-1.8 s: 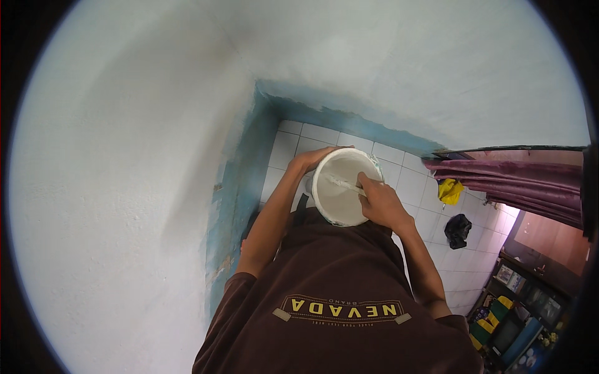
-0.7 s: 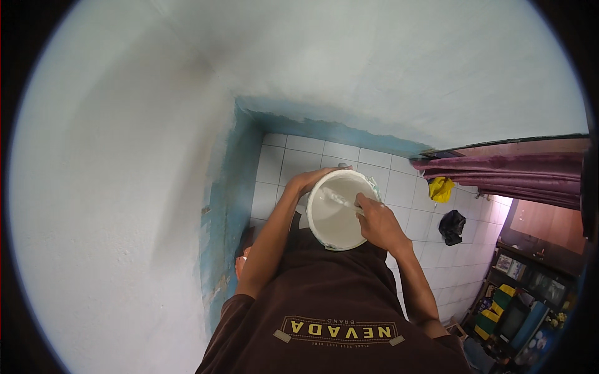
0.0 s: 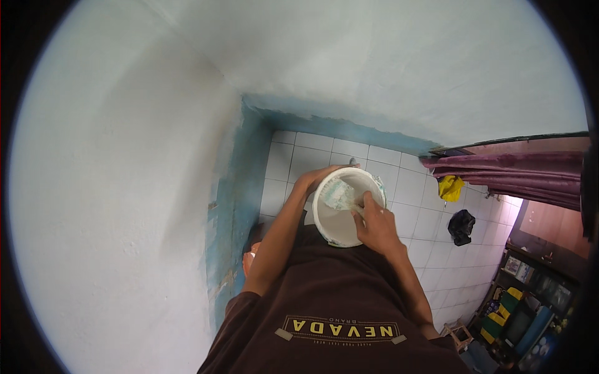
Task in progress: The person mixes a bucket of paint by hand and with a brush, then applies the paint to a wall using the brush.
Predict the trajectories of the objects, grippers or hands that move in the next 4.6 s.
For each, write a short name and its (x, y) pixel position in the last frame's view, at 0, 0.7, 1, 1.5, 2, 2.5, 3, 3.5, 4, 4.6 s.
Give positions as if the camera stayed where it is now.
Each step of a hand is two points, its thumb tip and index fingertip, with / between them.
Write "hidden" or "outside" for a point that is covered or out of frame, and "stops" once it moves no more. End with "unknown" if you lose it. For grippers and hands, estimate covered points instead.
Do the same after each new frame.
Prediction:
paint bucket: (349, 207) (381, 200) (412, 199) (435, 211) (435, 214) (435, 220) (436, 223) (413, 209) (365, 200) (343, 197)
paint brush: (345, 199) (384, 186) (416, 196) (446, 213) (443, 222) (454, 219) (439, 229) (414, 215) (360, 197) (334, 193)
left hand: (354, 167)/(359, 173) (386, 160)/(386, 171) (421, 160)/(416, 167) (449, 177)/(441, 187) (447, 188)/(442, 191) (446, 199)/(445, 193) (442, 201)/(445, 188) (419, 176)/(420, 172) (368, 162)/(371, 160) (343, 161)/(352, 157)
right hand: (357, 213)/(364, 203) (394, 197)/(399, 189) (428, 207)/(430, 196) (453, 222)/(454, 207) (453, 228)/(451, 218) (460, 226)/(459, 220) (448, 233)/(450, 221) (423, 218)/(427, 208) (375, 205)/(377, 192) (346, 203)/(354, 188)

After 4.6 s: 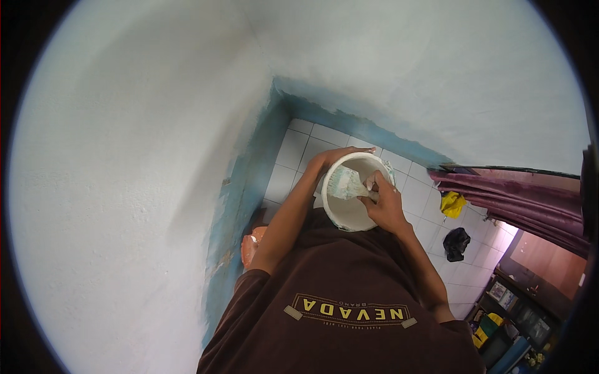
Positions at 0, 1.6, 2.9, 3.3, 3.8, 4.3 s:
paint bucket: (358, 192) (349, 186) (352, 184) (349, 185) stops
paint brush: (353, 186) (350, 173) (346, 181) (341, 181) (351, 175) (346, 178)
left hand: (364, 157)/(371, 155) (365, 149)/(367, 154) (358, 146)/(365, 152) (357, 148)/(363, 154) (355, 151)/(363, 151) (350, 157)/(360, 149)
right hand: (363, 197)/(373, 185) (351, 185)/(359, 184) (357, 190)/(360, 180) (352, 191)/(355, 180) (367, 188)/(371, 177) (359, 191)/(367, 176)

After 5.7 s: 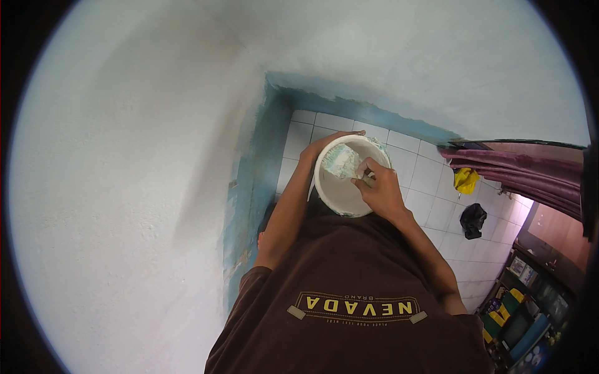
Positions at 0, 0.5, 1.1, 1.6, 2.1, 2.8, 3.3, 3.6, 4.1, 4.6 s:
paint bucket: (353, 176) (353, 175) (354, 167) (371, 182) (348, 126) (329, 102) (331, 99) (329, 97) (332, 100) (339, 104)
paint brush: (348, 165) (346, 165) (378, 162) (449, 135) (437, 117) hidden (497, 24) hidden (511, 47) hidden
left hand: (356, 146)/(362, 138) (353, 146)/(363, 136) (351, 119)/(353, 131) (357, 157)/(354, 159) (328, 141)/(334, 125) (306, 104)/(315, 99) (309, 100)/(321, 95) (305, 98)/(320, 93) (309, 98)/(328, 95) (312, 100)/(332, 99)
right hand: (356, 180)/(363, 172) (354, 182)/(360, 176) (390, 176)/(398, 152) (454, 154)/(448, 149) (445, 140)/(441, 135) unknown

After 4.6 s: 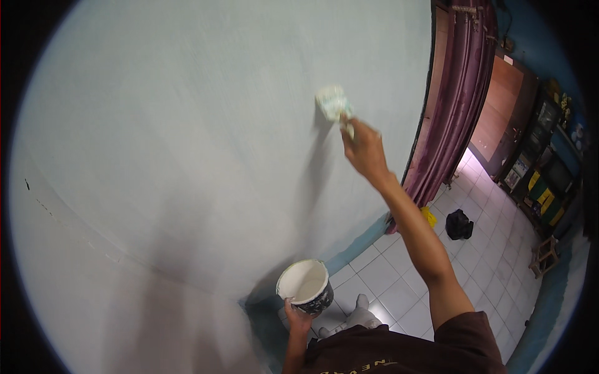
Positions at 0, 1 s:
paint brush: (337, 108) outside
right hand: (346, 133)/(346, 121) (321, 7)/outside

